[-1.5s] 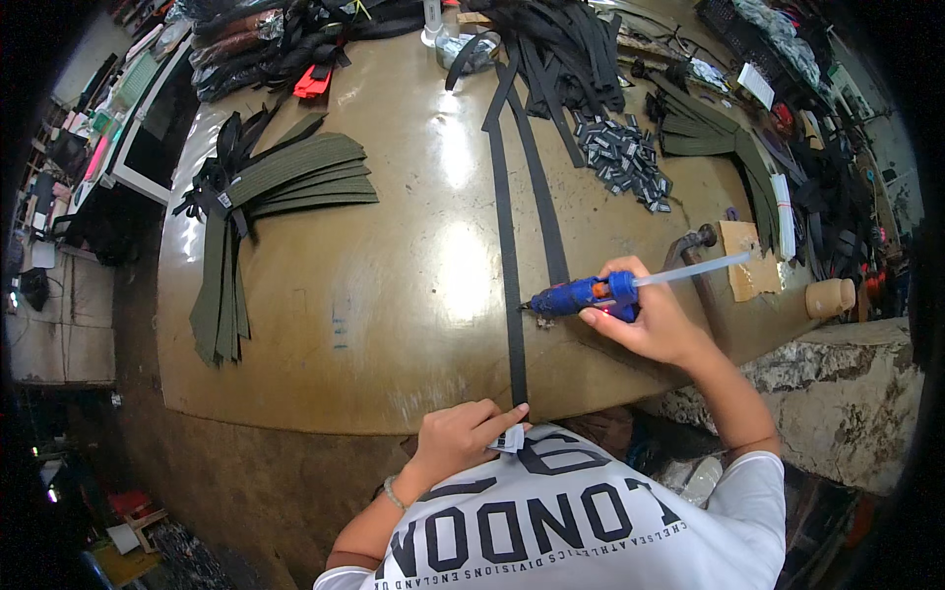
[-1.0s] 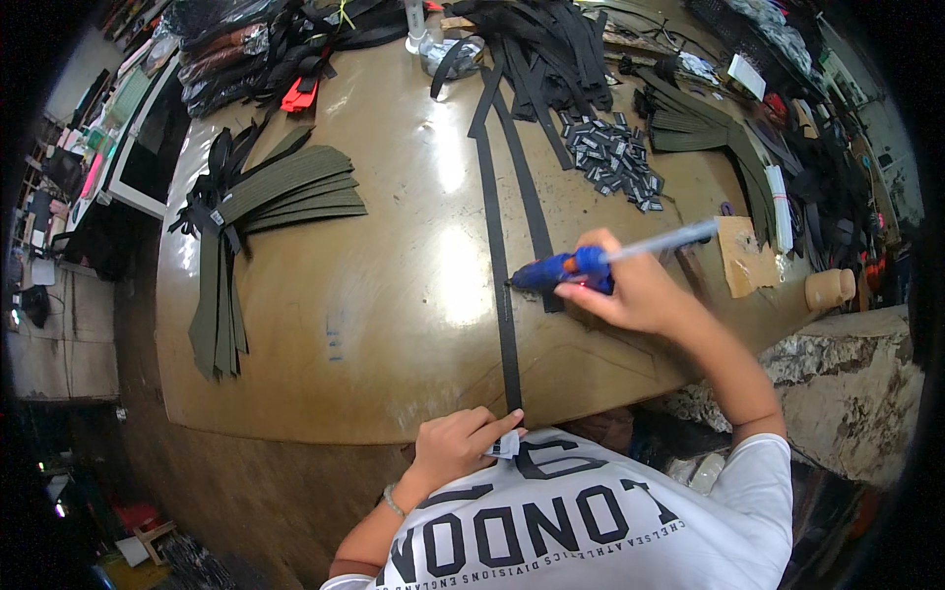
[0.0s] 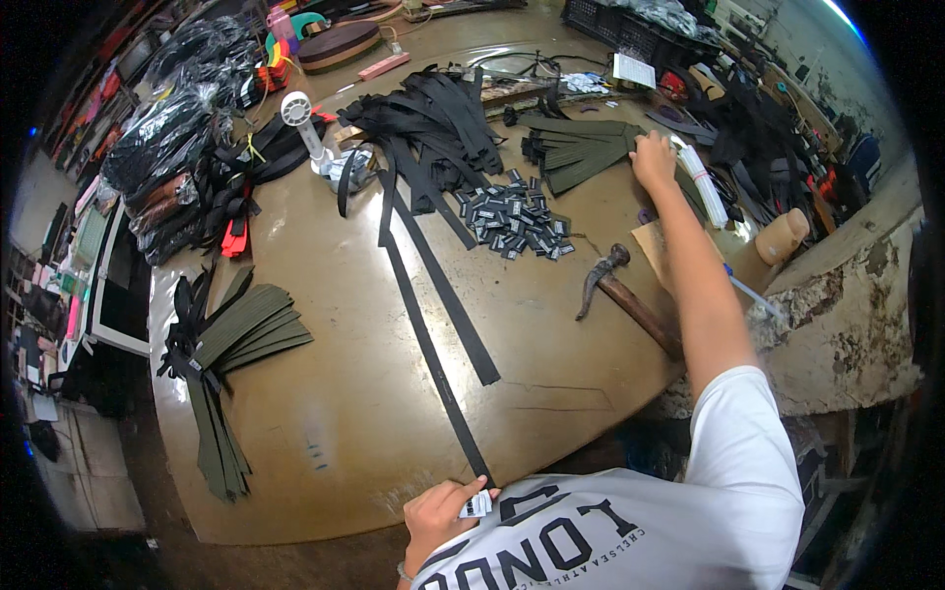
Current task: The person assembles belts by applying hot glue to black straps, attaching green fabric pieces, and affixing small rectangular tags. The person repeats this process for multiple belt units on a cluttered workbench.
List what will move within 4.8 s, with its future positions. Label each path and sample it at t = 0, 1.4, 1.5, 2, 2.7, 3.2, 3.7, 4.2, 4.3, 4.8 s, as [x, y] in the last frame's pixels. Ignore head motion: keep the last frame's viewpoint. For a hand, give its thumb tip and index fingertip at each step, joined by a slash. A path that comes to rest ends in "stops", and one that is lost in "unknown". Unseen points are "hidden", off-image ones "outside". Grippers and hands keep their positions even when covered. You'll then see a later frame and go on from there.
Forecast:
blue hot glue gun: [729, 276] [729, 276] [729, 276] [705, 261] [595, 270] [477, 357] [582, 322] [710, 262] stops
green V-shaped fabric piece: [638, 137] [448, 389] [450, 389] stops
bunch of white labels: [477, 504] [488, 503] [493, 504] [443, 422] [446, 422] [444, 420] [441, 423] [445, 430] stops
left hand: [494, 492]/[483, 482] [500, 492]/[490, 475] [502, 496]/[494, 477] [444, 427]/[441, 398] [447, 423]/[443, 396] [447, 426]/[442, 396] [444, 428]/[437, 395] [449, 427]/[437, 400] stops
right hand: [634, 153]/[638, 145] [473, 390]/[461, 369] [475, 397]/[456, 374] [699, 285]/[729, 285] [615, 299]/[622, 254] [490, 361]/[504, 325] [601, 323]/[610, 312] [606, 260]/[605, 248] [542, 251]/[539, 240] [549, 251]/[545, 237]

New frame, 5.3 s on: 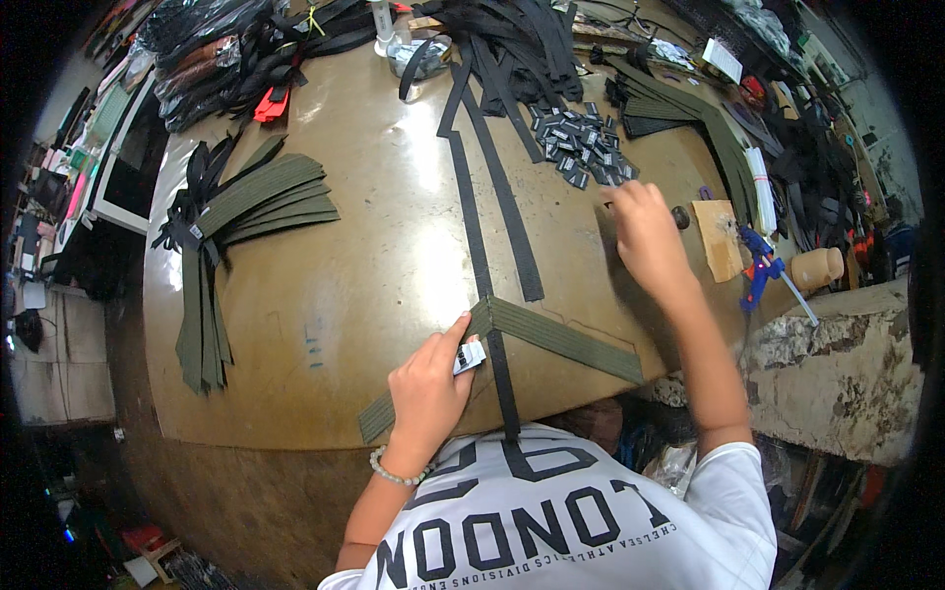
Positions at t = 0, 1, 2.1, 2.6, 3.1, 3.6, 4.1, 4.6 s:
wooden-handled hammer: [667, 258] [667, 258] [667, 258] [667, 258] [667, 258] [667, 263] [556, 306] [676, 272]
black strap: [483, 276] [483, 276] [478, 268] [480, 260] [478, 264] [478, 264] [478, 264] [515, 242]
green V-shaped fabric piece: [490, 313] [490, 313] [490, 313] [490, 313] [490, 313] [490, 313] [490, 313] [510, 341]
bunch of white labels: [468, 355] [491, 389] [463, 328] [483, 337] [478, 329] [450, 351] stops
small black rectangular tag: [608, 196] [493, 310] [501, 315] [501, 315] [501, 315] [501, 315] [501, 315] hidden
left hand: [469, 351]/[468, 317] [487, 400]/[500, 359] [489, 330]/[461, 312] [486, 343]/[492, 293] [483, 342]/[483, 291] [447, 355]/[444, 316] [480, 355]/[447, 335] [476, 325]/[487, 335]
right hand: [624, 215]/[610, 191] [500, 319]/[504, 309] [481, 284]/[481, 281] [521, 318]/[508, 302] [535, 341]/[507, 316] [642, 312]/[654, 302] [575, 338]/[594, 342] [532, 295]/[511, 307]

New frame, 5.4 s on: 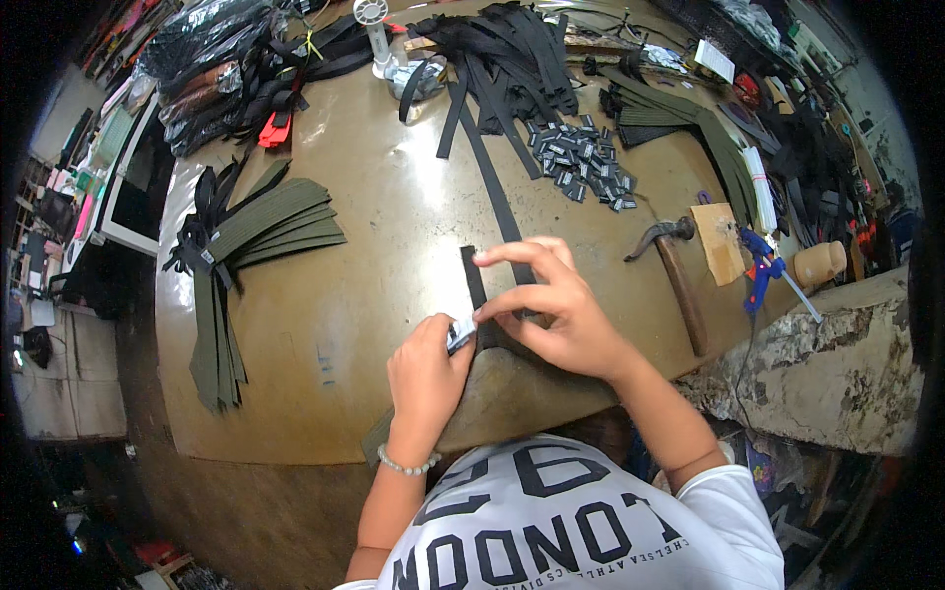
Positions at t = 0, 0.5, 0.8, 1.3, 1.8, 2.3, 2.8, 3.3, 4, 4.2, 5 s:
blue hot glue gun: [762, 258] [762, 258] [762, 258] [763, 256] [556, 284] [562, 339] [765, 266] stops
black strap: [477, 292] [487, 359] [500, 363] [505, 356] stops
bunch of white labels: [461, 332] [467, 335] [480, 341] [457, 364] [479, 365] [478, 364] [443, 355] [460, 360] [409, 341] [448, 365] [468, 376]
white printed label: hidden hidden hidden hidden hidden hidden hidden [493, 343] [564, 320] [552, 330] [523, 360]
left hand: [473, 334]/[448, 337] [467, 343]/[472, 314] [472, 346]/[489, 317] [461, 367]/[458, 329] [470, 371]/[477, 334] [471, 369]/[478, 332] [429, 327]/[450, 293] [477, 340]/[457, 290] [413, 325]/[385, 284] [478, 352]/[489, 330] [513, 363]/[507, 353]
right hand: [496, 317]/[474, 272] [501, 353]/[492, 338] [514, 406]/[505, 391] [758, 259]/[771, 263] [558, 303]/[567, 250] [563, 361]/[565, 309] [754, 288]/[767, 314] [496, 358]/[482, 361] [563, 332]/[551, 326] [560, 339]/[553, 329] [534, 361]/[521, 349]

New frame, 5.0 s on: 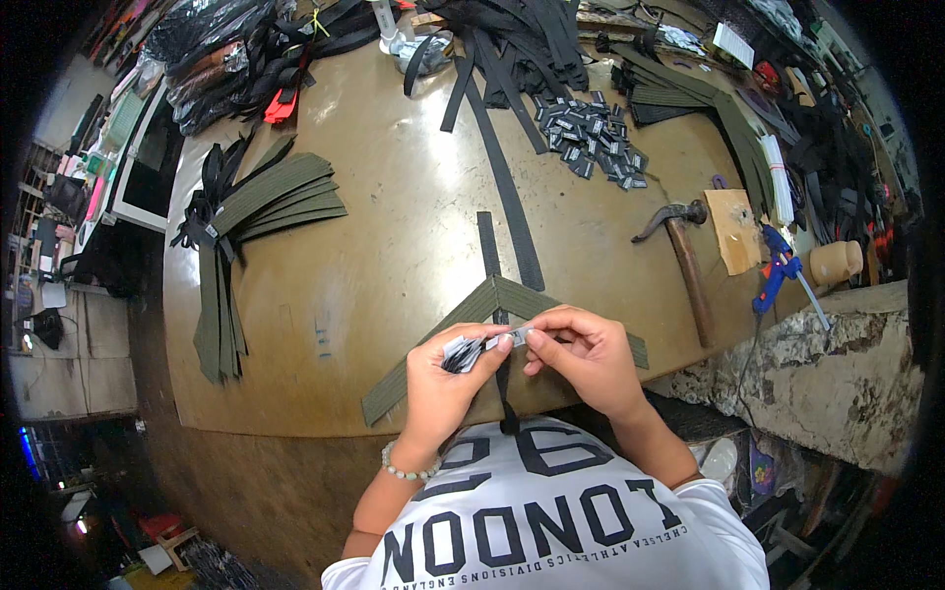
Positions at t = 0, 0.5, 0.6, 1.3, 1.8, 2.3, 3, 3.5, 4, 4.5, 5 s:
wooden-handled hammer: [685, 263] [685, 263] [685, 263] [685, 263] [685, 263] [685, 263] [541, 295] [645, 265] [681, 255] [691, 259] [692, 263]
black strap: [502, 319] [502, 319] [502, 319] [502, 319] [517, 278] [503, 261] [489, 196] [513, 223] [199, 217] hidden hidden
black strap: [505, 181] [505, 181] [505, 181] [505, 181] [505, 181] [505, 181] [505, 181] [505, 181] [505, 181] [502, 172] [458, 237]
green V-shaped fabric piece: [496, 292] [496, 292] [496, 292] [496, 292] [496, 292] [496, 292] [496, 292] [509, 296] [214, 229] hidden hidden
bunch of white labels: [462, 353] [469, 324] [470, 316] [473, 313] [475, 311] [490, 312] [458, 336] [471, 310] [186, 265] [518, 230] [420, 300]
white printed label: [512, 338] [489, 303] [484, 299] [481, 296] [481, 296] [481, 296] [481, 296] [491, 302] [204, 235] hidden hidden
left hand: [509, 342]/[504, 330] [487, 313]/[475, 310] [483, 307]/[471, 303] [486, 304]/[472, 299] [482, 315]/[479, 295] [503, 310]/[493, 279] [466, 332]/[457, 310] [467, 317]/[468, 294] [196, 253]/[191, 253] [526, 236]/[496, 236] [450, 290]/[441, 290]
right hand: [531, 341]/[518, 327] [505, 300]/[509, 297] [498, 293]/[504, 289] [529, 353]/[541, 334] [509, 276]/[502, 266] [506, 236]/[496, 236] [540, 310]/[554, 293] [645, 273]/[650, 266] [679, 268]/[695, 266] [691, 262]/[706, 256] [448, 272]/[437, 283]

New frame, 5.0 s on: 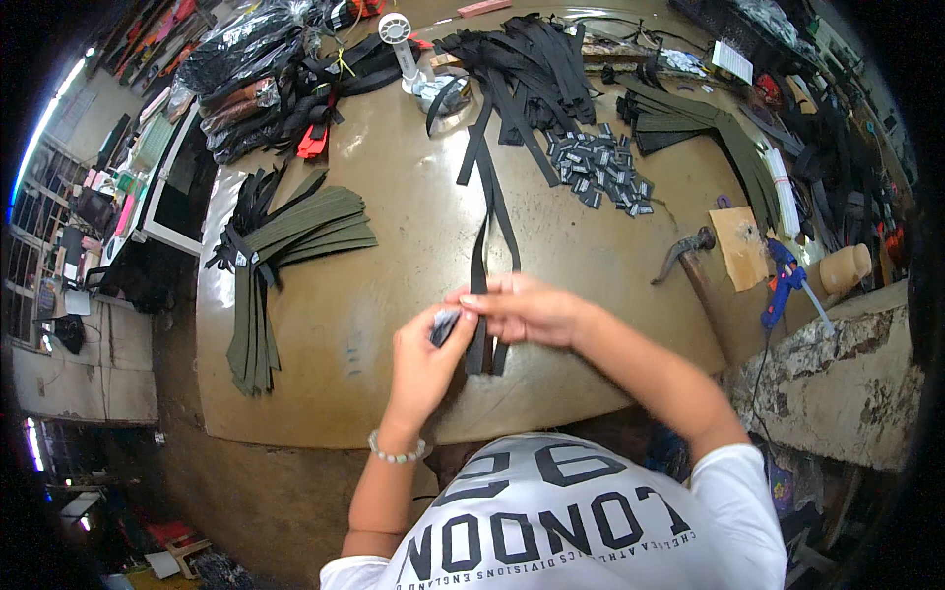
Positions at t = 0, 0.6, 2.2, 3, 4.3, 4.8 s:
blue hot glue gun: [786, 270] [786, 270] [784, 267] [570, 305] [769, 264] [769, 264]
black strap: [478, 265] [466, 231] [503, 282] stops
black strap: [506, 236] [487, 150] [465, 147] stops
bunch of white labels: [444, 323] [462, 368] [519, 441] [519, 439] [510, 442] [509, 443]
left hand: [471, 313]/[463, 314] [483, 350]/[474, 357] [540, 438]/[537, 411] [537, 436]/[533, 411] [533, 438]/[526, 413] [532, 440]/[525, 414]
right hand: [470, 297]/[460, 308] [422, 30]/[419, 34] [777, 280]/[796, 280] [576, 329]/[584, 285] [497, 271]/[490, 246] [706, 106]/[721, 110]

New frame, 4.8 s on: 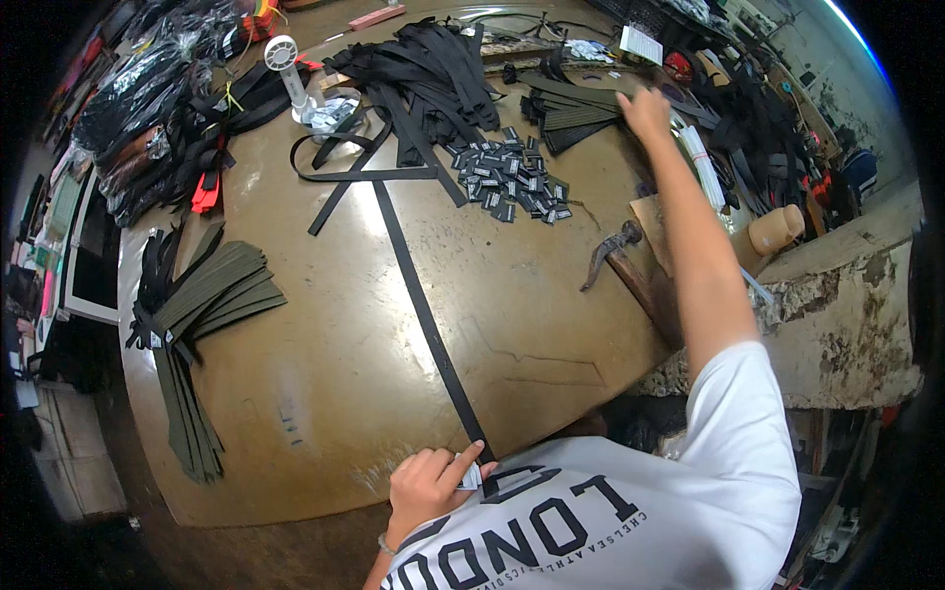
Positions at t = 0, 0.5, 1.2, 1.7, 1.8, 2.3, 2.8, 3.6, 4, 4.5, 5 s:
blue hot glue gun: [702, 248] [702, 248] [702, 248] [702, 248] [702, 248] [702, 248] [572, 260] [504, 358] [711, 240] [713, 252] [713, 252]
green V-shaped fabric piece: [632, 106] [643, 101] [443, 348] stops
bunch of white labels: [470, 476] [475, 468] [478, 470] [475, 475] [476, 476] [425, 400] [430, 400] [430, 397] [437, 502] [426, 476] [415, 449]
small black rectangular tag: hidden hidden hidden hidden hidden hidden hidden hidden hidden [512, 203] [523, 251]
left hand: [491, 467]/[478, 445] [494, 460]/[480, 442] [495, 462]/[483, 439] [495, 464]/[483, 442] [496, 469]/[486, 446] [430, 405]/[430, 369] [432, 391]/[422, 366] [431, 390]/[420, 366] [483, 514]/[480, 491] [456, 506]/[455, 490] [447, 429]/[438, 416]
right hand: [615, 93]/[631, 94] [640, 96]/[650, 92] [451, 345]/[441, 324] [454, 352]/[445, 335] [456, 357]/[444, 339] [638, 283]/[660, 282] [590, 270]/[587, 228] [507, 377]/[511, 328] [703, 229]/[711, 236] [503, 205]/[512, 194] [512, 262]/[526, 257]

